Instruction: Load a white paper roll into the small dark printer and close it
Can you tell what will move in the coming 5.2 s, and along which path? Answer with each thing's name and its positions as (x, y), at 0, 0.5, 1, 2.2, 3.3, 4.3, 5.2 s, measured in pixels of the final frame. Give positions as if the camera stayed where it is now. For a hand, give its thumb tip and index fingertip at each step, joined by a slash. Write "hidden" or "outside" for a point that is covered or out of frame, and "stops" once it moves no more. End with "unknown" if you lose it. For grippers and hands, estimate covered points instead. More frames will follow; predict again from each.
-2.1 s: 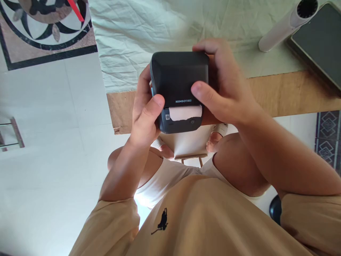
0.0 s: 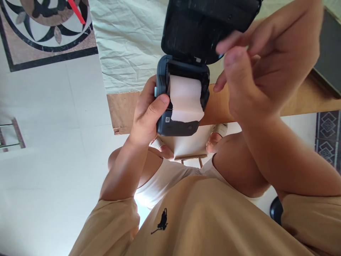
thick white paper roll with narrow core: (185, 91) (187, 97) (221, 71) (223, 59) stops
thin white paper roll with wide black core: (293, 17) (293, 17) (293, 17) (293, 17) (252, 47) (188, 88) (179, 94)
left hand: (153, 102)/(172, 82) (164, 97)/(180, 89) (154, 89)/(172, 89) (152, 87)/(167, 84) (152, 91)/(167, 78) (156, 92)/(170, 81) (153, 94)/(170, 82)
right hand: (234, 49)/(244, 64) (191, 105)/(185, 86) (220, 91)/(213, 75) (272, 30)/outside (241, 68)/(235, 42) (191, 92)/(189, 72) (196, 95)/(190, 95)

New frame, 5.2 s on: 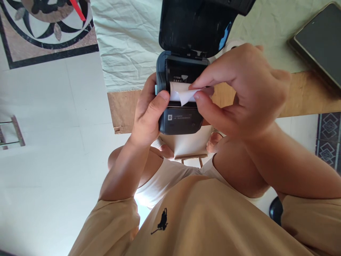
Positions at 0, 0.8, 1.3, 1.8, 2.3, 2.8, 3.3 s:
small dark label printer: (184, 73) (183, 75) (183, 91) stops
left hand: (155, 92)/(173, 80) (178, 123)/(162, 61) (170, 116)/(160, 62) (170, 94)/(177, 85) (169, 91)/(175, 84) (165, 92)/(175, 83) (166, 95)/(175, 81)
right hand: (201, 94)/(194, 93) (239, 76)/(236, 75) (199, 94)/(229, 116) (190, 95)/(226, 114) (188, 97)/(224, 111) (187, 97)/(221, 111) (185, 98)/(221, 111)

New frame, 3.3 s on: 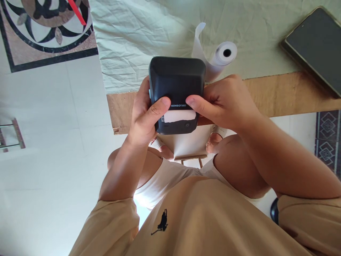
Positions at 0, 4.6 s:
small dark label printer: (177, 94) (176, 75)
left hand: (162, 96)/(170, 83) (141, 83)/(173, 83)
right hand: (181, 99)/(216, 111) (218, 79)/(228, 29)

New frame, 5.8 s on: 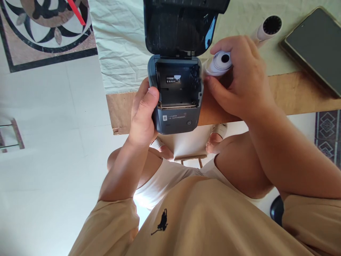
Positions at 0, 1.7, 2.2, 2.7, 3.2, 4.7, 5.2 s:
small dark label printer: (175, 75) (176, 74) (176, 77) (177, 75) (176, 75) (176, 95) (177, 91)
thick white paper roll with narrow core: (219, 64) (184, 85) (187, 77) (180, 83) (176, 91) hidden hidden
left hand: (145, 88)/(166, 87) (145, 97)/(166, 93) (150, 95)/(167, 91) (159, 90)/(169, 92) (158, 108)/(158, 66) (164, 108)/(159, 68) (157, 95)/(161, 66)
right hand: (212, 82)/(208, 57) (192, 90)/(183, 86) (196, 84)/(185, 81) (197, 90)/(190, 93) (176, 124)/(175, 117) (179, 108)/(181, 63) (183, 108)/(184, 55)

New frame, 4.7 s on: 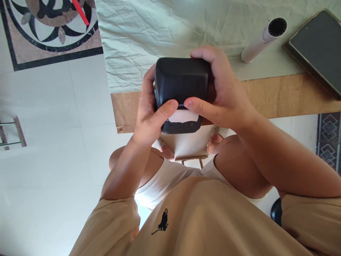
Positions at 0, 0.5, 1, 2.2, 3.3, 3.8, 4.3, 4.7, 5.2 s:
small dark label printer: (182, 94) (183, 90) (181, 88) (187, 81) (186, 74) stops
thick white paper roll with narrow core: hidden hidden hidden (188, 88) (249, 50) (238, 61) (225, 65) stops
thin white paper roll with wide black core: (263, 41) (263, 41) (263, 41) (263, 41) (263, 41) (263, 41) (263, 41) (279, 29) (268, 39)
left hand: (169, 107)/(165, 68) (165, 94)/(168, 66) (145, 72)/(173, 72) (161, 89)/(173, 84) (160, 87)/(175, 72) (158, 90)/(170, 71) (157, 96)/(171, 72) (157, 92)/(173, 72) (160, 95)/(173, 73)
right hand: (185, 107)/(187, 63) (188, 107)/(191, 54) (188, 104)/(189, 52) (239, 58)/(252, 65) (240, 70)/(223, 57) (214, 74)/(227, 64) unknown

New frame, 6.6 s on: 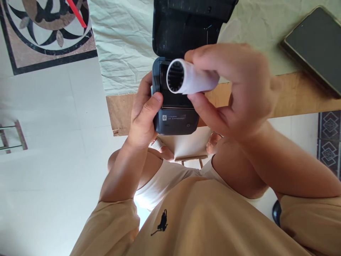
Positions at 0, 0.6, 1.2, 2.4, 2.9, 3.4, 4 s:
small dark label printer: (178, 77) (175, 81) (179, 78) (178, 80) (180, 94) (175, 94) (175, 93)
thin white paper roll with wide black core: (192, 77) (180, 82) (182, 89) (175, 97) hidden hidden hidden
left hand: (154, 96)/(165, 76) (155, 102)/(166, 79) (153, 100)/(167, 80) (172, 121)/(165, 80) (171, 126)/(163, 84) (160, 104)/(165, 84) (156, 106)/(163, 74)
right hand: (194, 90)/(187, 64) (190, 89)/(180, 79) (186, 91)/(179, 87) (187, 109)/(183, 107) (230, 84)/(233, 101) (182, 100)/(214, 121) (179, 102)/(207, 123)

